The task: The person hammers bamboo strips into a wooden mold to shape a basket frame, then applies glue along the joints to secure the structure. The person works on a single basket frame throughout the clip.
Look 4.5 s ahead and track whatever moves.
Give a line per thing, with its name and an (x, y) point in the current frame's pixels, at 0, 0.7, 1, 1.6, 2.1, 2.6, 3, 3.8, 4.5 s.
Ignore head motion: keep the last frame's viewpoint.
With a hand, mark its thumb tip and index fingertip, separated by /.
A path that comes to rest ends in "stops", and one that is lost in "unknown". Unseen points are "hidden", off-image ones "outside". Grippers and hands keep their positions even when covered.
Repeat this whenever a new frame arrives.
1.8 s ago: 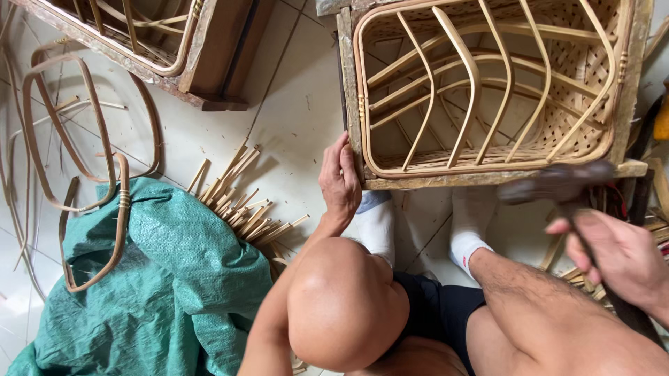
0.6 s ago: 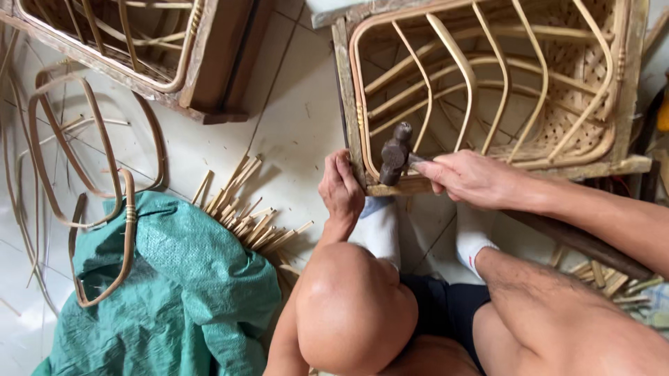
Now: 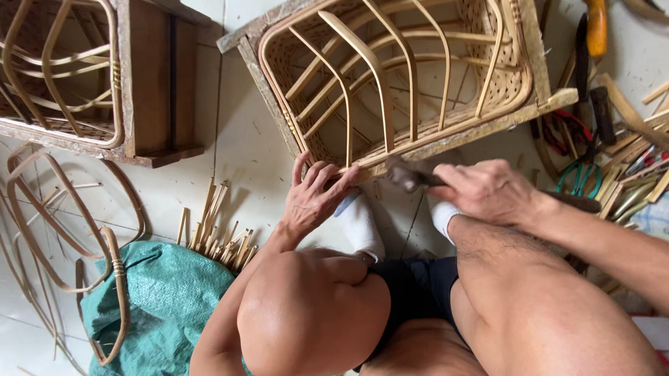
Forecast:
hammer with dark wooden handle: (481, 188) (431, 186) (409, 187) (328, 97) (308, 50) outside outside (604, 74) (552, 180)
left hand: (348, 188)/(357, 165) (288, 156)/(281, 138) (274, 162)/(277, 143) (275, 158)/(273, 143) (304, 113)/(268, 91) (242, 11)/(229, 0) outside/(281, 16) (357, 167)/(350, 143) (366, 195)/(372, 178)
right hand: (436, 192)/(446, 181) (396, 200)/(404, 182) (360, 209)/(378, 192) (291, 104)/(314, 92) (276, 56)/(296, 45) outside outside (600, 64)/(588, 82) (537, 175)/(537, 168)

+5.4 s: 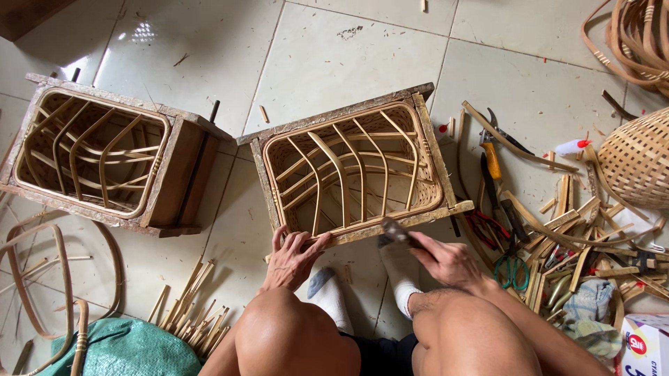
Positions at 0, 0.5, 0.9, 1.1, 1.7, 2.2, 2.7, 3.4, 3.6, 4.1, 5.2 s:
hammer with dark wooden handle: (426, 251) (416, 250) (424, 247) (366, 246) (416, 251) (469, 224) (440, 141) (344, 120) (319, 120) (269, 176) (460, 283)
left hand: (315, 254)/(327, 232) (283, 236)/(254, 211) (267, 227)/(262, 213) (250, 229)/(262, 221) (265, 229)/(256, 216) (276, 220)/(252, 200) (273, 220)/(250, 205) (272, 220)/(251, 202) (272, 221)/(249, 205) (274, 221)/(247, 202) (325, 250)/(308, 232)
right hand: (415, 253)/(414, 232) (409, 257)/(403, 236) (416, 251)/(415, 232) (364, 254)/(353, 232) (418, 256)/(418, 238) (466, 222)/(466, 228) (434, 135)/(443, 150) (334, 117)/(342, 120) (310, 120)/(319, 123) (248, 179)/(261, 173) (459, 274)/(463, 268)

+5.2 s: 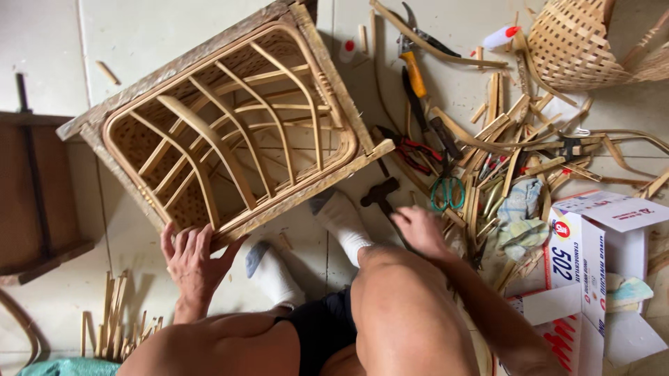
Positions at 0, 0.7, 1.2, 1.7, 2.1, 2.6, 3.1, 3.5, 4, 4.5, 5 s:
hammer with dark wooden handle: (397, 219) (385, 212) stops
small glue bottle with red nozzle: (500, 39) (500, 47) (275, 63) (167, 105) (160, 105) (172, 94) (178, 86) (175, 52) outside (492, 30) (492, 26)
left hand: (240, 237)/(210, 226) (236, 246)/(207, 229) (134, 229)/(108, 224) (132, 160)/(92, 159) (134, 162)/(94, 160) (136, 161)/(96, 159) (138, 161)/(97, 159) (132, 165)/(93, 155) (138, 153)/(112, 139) (140, 152)/(123, 140) (138, 154)/(118, 141)
right hand: (397, 209)/(400, 201) (479, 32)/(501, 30) (259, 95)/(253, 61) (168, 127)/(154, 103) (164, 121)/(142, 100) (178, 105)/(157, 87) (184, 92)/(166, 78) (154, 68)/(158, 62) outside (478, 43)/(499, 30) (351, 58)/(351, 34)

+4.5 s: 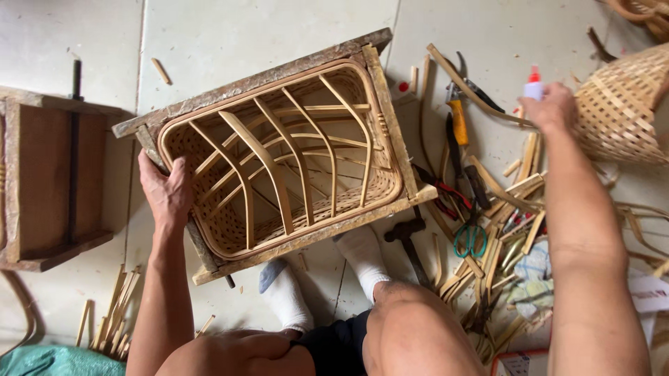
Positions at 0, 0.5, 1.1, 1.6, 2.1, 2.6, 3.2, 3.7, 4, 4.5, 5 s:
small glue bottle with red nozzle: (403, 90) (408, 82) (302, 86) (250, 100) (245, 100) (222, 106) (281, 85) (309, 74) (328, 72) (352, 65) (377, 58)
left hand: (179, 159)/(164, 144) (177, 161)/(159, 144) (176, 165)/(142, 148) (183, 162)/(140, 152) (183, 165)/(143, 154) (180, 165)/(139, 155) (179, 168)/(140, 155) (177, 168)/(137, 153) (178, 166)/(136, 151) (176, 168)/(146, 148) (176, 168)/(147, 149)
right hand: (520, 100)/(542, 92) (397, 94)/(401, 71) (293, 120)/(289, 90) (249, 121)/(232, 100) (242, 112)/(230, 100) (216, 117)/(207, 105) (276, 97)/(267, 81) (304, 85)/(298, 71) (324, 82)/(318, 65) (353, 71)/(343, 59) (381, 66)/(374, 49)

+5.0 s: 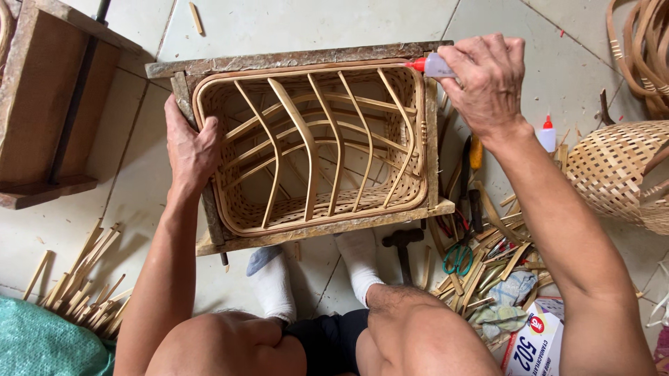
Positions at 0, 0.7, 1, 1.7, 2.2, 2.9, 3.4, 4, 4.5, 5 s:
small glue bottle with red nozzle: (436, 66) (442, 137) (441, 134) (436, 159) (441, 204) (437, 226) (453, 246) (441, 228) (420, 232) (402, 233)
left hand: (209, 121)/(181, 93) (212, 119)/(187, 92) (209, 119)/(185, 94) (206, 119)/(182, 92) (205, 120)/(185, 92) (205, 120)/(186, 94) (255, 207)/(238, 190) (273, 253)/(273, 241) (269, 252)/(264, 240) (251, 256)/(214, 239)
right hand: (446, 74)/(447, 56) (443, 137)/(439, 141) (442, 133)/(440, 141) (437, 155)/(435, 165) (439, 202)/(437, 206) (435, 222)/(434, 229) (445, 255)/(459, 234) (450, 239)/(450, 219) (426, 242)/(427, 222) (410, 242)/(409, 223)

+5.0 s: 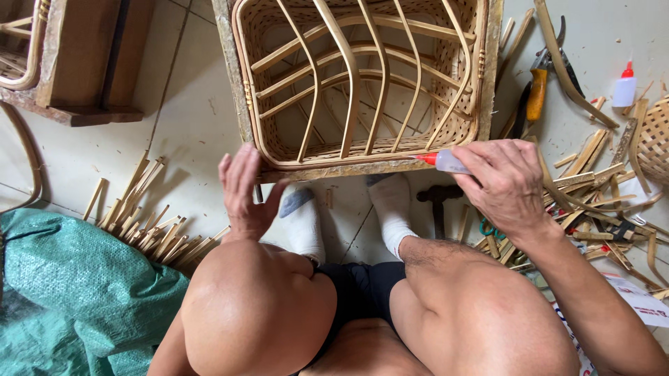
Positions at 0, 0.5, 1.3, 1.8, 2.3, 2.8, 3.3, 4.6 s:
small glue bottle with red nozzle: (448, 161) (424, 162) (385, 166) (356, 171) (333, 173) (327, 173) (312, 174) (219, 104)
left hand: (288, 181)/(255, 152) (272, 172)/(220, 140) (263, 169)/(223, 151) (258, 172)/(223, 156) stops
right hand: (455, 173)/(458, 149) (430, 174)/(432, 150) (392, 176)/(390, 153) (365, 181)/(358, 158) (337, 183)/(330, 161) (335, 187)/(326, 160) (317, 188)/(310, 162) (222, 99)/(204, 94)

